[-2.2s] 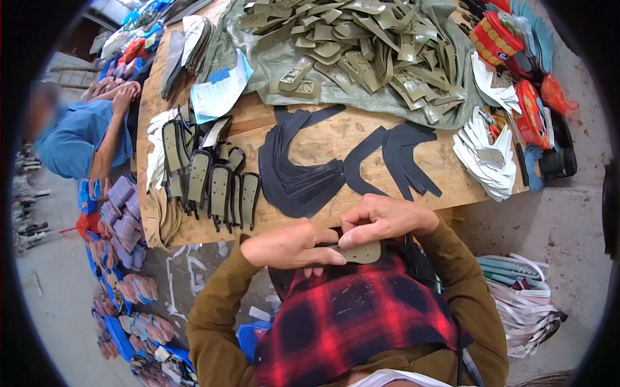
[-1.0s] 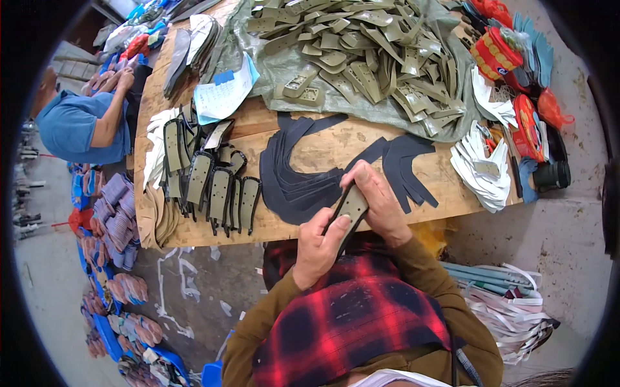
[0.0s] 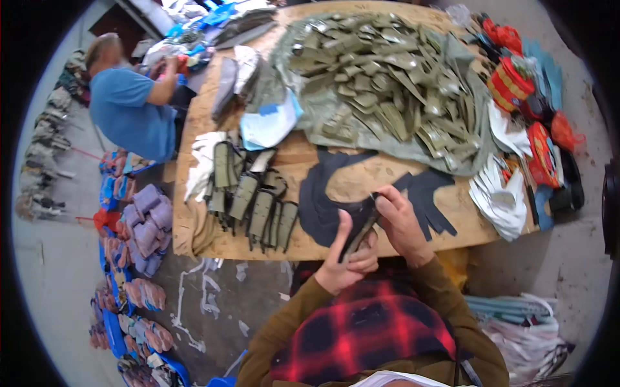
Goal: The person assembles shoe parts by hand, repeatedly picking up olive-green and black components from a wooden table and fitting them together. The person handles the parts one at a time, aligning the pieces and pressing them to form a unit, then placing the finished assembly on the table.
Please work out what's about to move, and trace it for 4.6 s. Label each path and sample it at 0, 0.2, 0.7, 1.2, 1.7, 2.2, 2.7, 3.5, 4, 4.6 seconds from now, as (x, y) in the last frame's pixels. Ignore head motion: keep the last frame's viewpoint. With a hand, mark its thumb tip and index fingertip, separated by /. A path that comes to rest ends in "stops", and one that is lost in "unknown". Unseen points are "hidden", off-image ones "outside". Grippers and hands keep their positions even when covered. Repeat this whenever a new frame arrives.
olive plate with black trim: (360, 230) (369, 238) (358, 238) (224, 159) (233, 165) stops
olive perforated plate: (336, 121) (336, 121) (336, 121) (336, 121) (336, 121) (336, 123) (374, 111) (408, 208) (395, 211) (367, 278)
black V-shaped strip: (401, 183) (401, 183) (401, 183) (385, 199) (384, 195) (319, 214) (288, 227) (343, 219) (344, 223) (340, 221)
left hand: (338, 212)/(371, 245) (357, 225)/(384, 241) (362, 243)/(373, 244) (229, 172)/(217, 162) (350, 225)/(365, 230) (313, 216)/(333, 213) (300, 225)/(321, 221) (338, 215)/(352, 205) (341, 220)/(360, 210) (340, 219)/(358, 205)
right hand: (379, 200)/(371, 195) (374, 204)/(373, 205) (369, 216)/(359, 206) (387, 229)/(394, 216) (396, 220)/(396, 212) (337, 135)/(343, 124) (388, 112)/(385, 102) (422, 219)/(406, 206) (389, 228)/(389, 212) (373, 291)/(367, 276)

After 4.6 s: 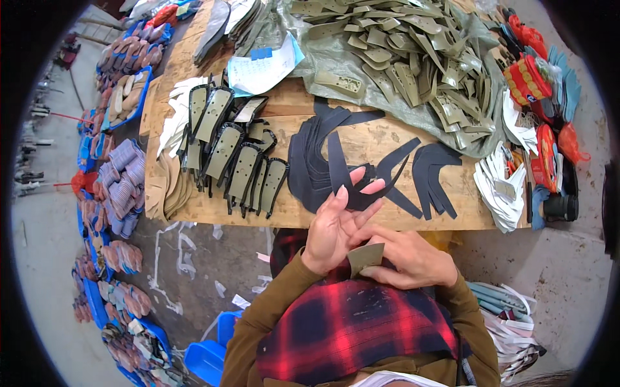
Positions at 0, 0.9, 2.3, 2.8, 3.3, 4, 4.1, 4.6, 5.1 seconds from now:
olive perforated plate: (366, 259) (390, 196) (385, 219) (385, 213) (392, 207) (389, 206) (394, 207) (381, 203) (366, 227)
black V-shaped strip: (355, 198) (353, 205) (359, 201) (371, 199) (365, 196) (362, 227) (367, 208) (358, 195) (375, 179)
left hand: (339, 187)/(360, 172) (340, 189)/(363, 174) (352, 208)/(354, 196) (356, 215)/(365, 203) (355, 191)/(379, 198) (380, 170)/(376, 182) (373, 167)/(375, 179) (374, 215)/(373, 203) (358, 215)/(352, 212)
right hand: (371, 274)/(366, 256) (378, 210)/(383, 190) (381, 225)/(381, 214) (378, 225)/(381, 209) (374, 218)/(380, 204) (371, 225)/(368, 203) (378, 220)/(373, 197) (374, 221)/(371, 199) (371, 198)/(362, 192)

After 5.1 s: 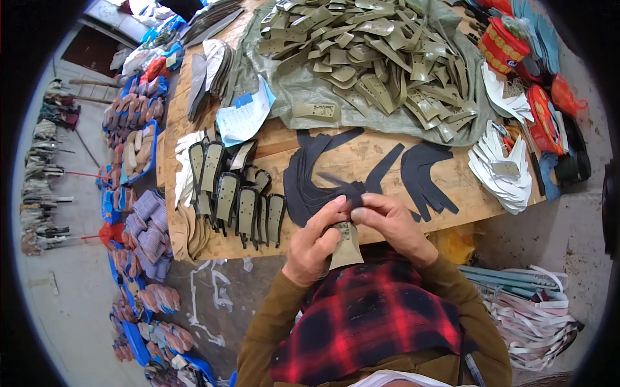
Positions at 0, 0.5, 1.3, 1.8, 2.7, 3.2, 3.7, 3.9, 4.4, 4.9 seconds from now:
olive perforated plate: (345, 244) (349, 230) (355, 211) (349, 222) (352, 233) (344, 211) (370, 241) (366, 234) (359, 213) (366, 233)
black V-shaped strip: (353, 197) (360, 205) (361, 205) (337, 213) (355, 265) (356, 243) (397, 253) (393, 246) (394, 214) (387, 226)
left hand: (343, 233)/(335, 232) (348, 225)/(336, 221) (344, 217)/(342, 209) (356, 221)/(358, 214) (350, 217)/(351, 221) (316, 177)/(331, 188) (355, 229)/(355, 228) (348, 220)/(347, 222) (337, 206)/(337, 208) (361, 231)/(368, 239)
right hand: (355, 215)/(348, 210) (357, 209)/(350, 203) (373, 206)/(363, 205) (361, 209)/(354, 215) (357, 196)/(362, 209) (352, 211)/(357, 216) (367, 232)/(367, 229) (367, 222)/(362, 212) (366, 191)/(372, 191) (364, 202)/(364, 204)

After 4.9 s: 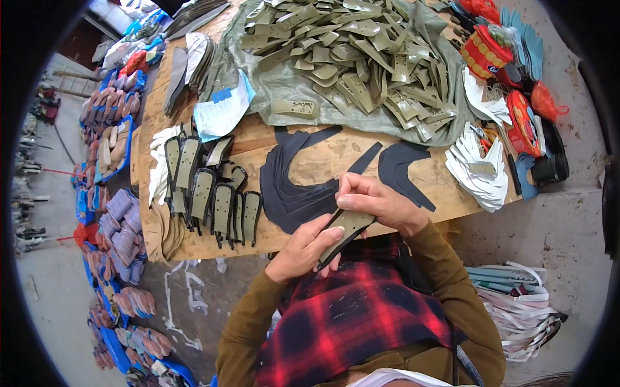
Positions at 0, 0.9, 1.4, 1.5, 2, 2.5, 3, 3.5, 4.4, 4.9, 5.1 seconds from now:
olive perforated plate: (345, 230) (336, 220) (329, 215) (331, 214) (325, 212) (327, 213) (347, 224) (343, 220) (357, 240) stops
black V-shaped strip: (366, 223) (331, 203) (334, 192) (336, 191) (329, 188) (331, 190) (346, 192) (342, 194) (373, 222) (363, 218) (363, 223)
mallet with black handle: (512, 166) (512, 166) (512, 166) (512, 166) (512, 166) (512, 166) (512, 166) (512, 166) (515, 148) (505, 222) (439, 233)
left hand: (340, 228)/(347, 236) (354, 236)/(342, 217) (348, 226)/(328, 206) (348, 227)/(329, 206) (342, 224)/(326, 206) (344, 227)/(332, 210) (347, 225)/(364, 233) (342, 230)/(354, 233) (349, 241)/(354, 246) (357, 247)/(358, 246) (358, 251)/(362, 257)
right hand: (343, 199)/(343, 201) (340, 190)/(321, 199) (333, 194)/(319, 192) (336, 197)/(321, 190) (333, 196)/(316, 189) (337, 198)/(320, 188) (346, 193)/(342, 190) (353, 199)/(342, 194) (512, 154)/(515, 148) (504, 226)/(497, 227) (437, 244)/(430, 253)

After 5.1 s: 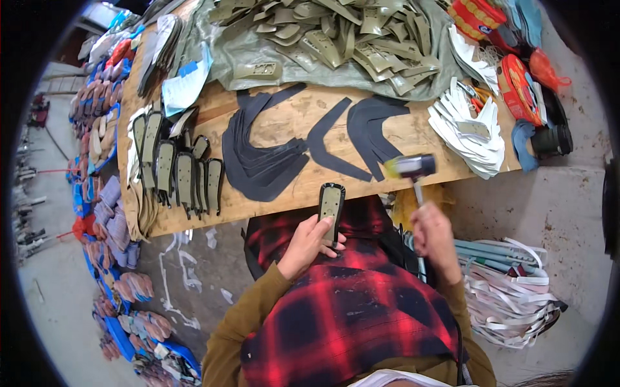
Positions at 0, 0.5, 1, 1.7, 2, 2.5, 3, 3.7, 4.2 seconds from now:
olive perforated plate: (330, 210) (333, 209) (334, 208) (310, 200) (207, 181) (140, 145) (145, 135) stops
black V-shaped strip: (333, 186) (335, 184) (337, 183) (310, 176) (198, 156) (170, 132) (148, 111) stops
mallet with black handle: (418, 196) (361, 204) (392, 194) (516, 141) (510, 132) (509, 148) stops
black V-shaped strip: (316, 143) (316, 143) (316, 143) (316, 143) (316, 143) (316, 143) (317, 133) (234, 190) (237, 179)
olive perforated plate: (258, 71) (258, 71) (258, 71) (258, 71) (258, 71) (258, 71) (258, 71) (261, 68) (310, 44)
left hand: (329, 217)/(336, 224) (329, 216)/(335, 226) (331, 217)/(334, 225) (311, 209)/(320, 215) (202, 199)/(209, 196) (140, 150)/(128, 147) (299, 184)/(313, 182) (231, 188)/(247, 178) (238, 181)/(251, 167)
right hand: (419, 211)/(412, 221) (375, 214)/(372, 211) (391, 209)/(383, 206) (515, 148)/(513, 153) (508, 136)/(510, 136) (358, 149)/(356, 141) (334, 159)/(334, 151) (267, 78)/(270, 64) (322, 45)/(313, 37)

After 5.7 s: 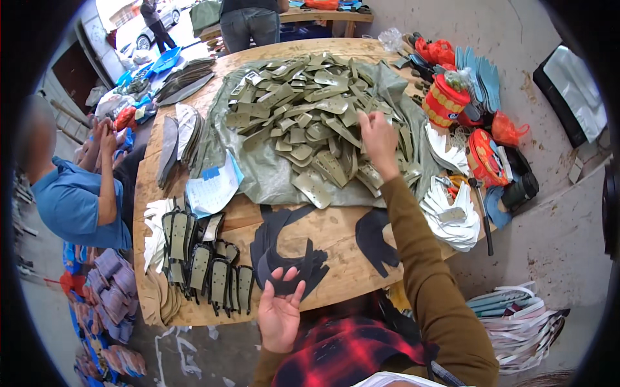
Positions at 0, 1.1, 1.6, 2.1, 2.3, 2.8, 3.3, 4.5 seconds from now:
black V-shaped strip: (288, 281) (315, 292) (314, 295) (315, 292) (314, 289) (318, 294) (319, 297) (303, 307)
olive perforated plate: hidden (341, 270) (337, 280) (339, 280) (341, 289) (336, 305) (328, 304) (317, 308)
left hand: (265, 284)/(279, 271) (304, 285)/(318, 269) (305, 288)/(318, 271) (305, 287)/(318, 270) (307, 289)/(320, 271) (309, 296)/(309, 292) (309, 307)/(310, 296) (299, 272)/(306, 279)
right hand: (359, 116)/(368, 124) (336, 288)/(334, 267) (334, 294)/(332, 277) (335, 293)/(332, 275) (337, 298)/(337, 285) (346, 305)/(342, 298) (338, 305)/(338, 298) (326, 322)/(314, 305)

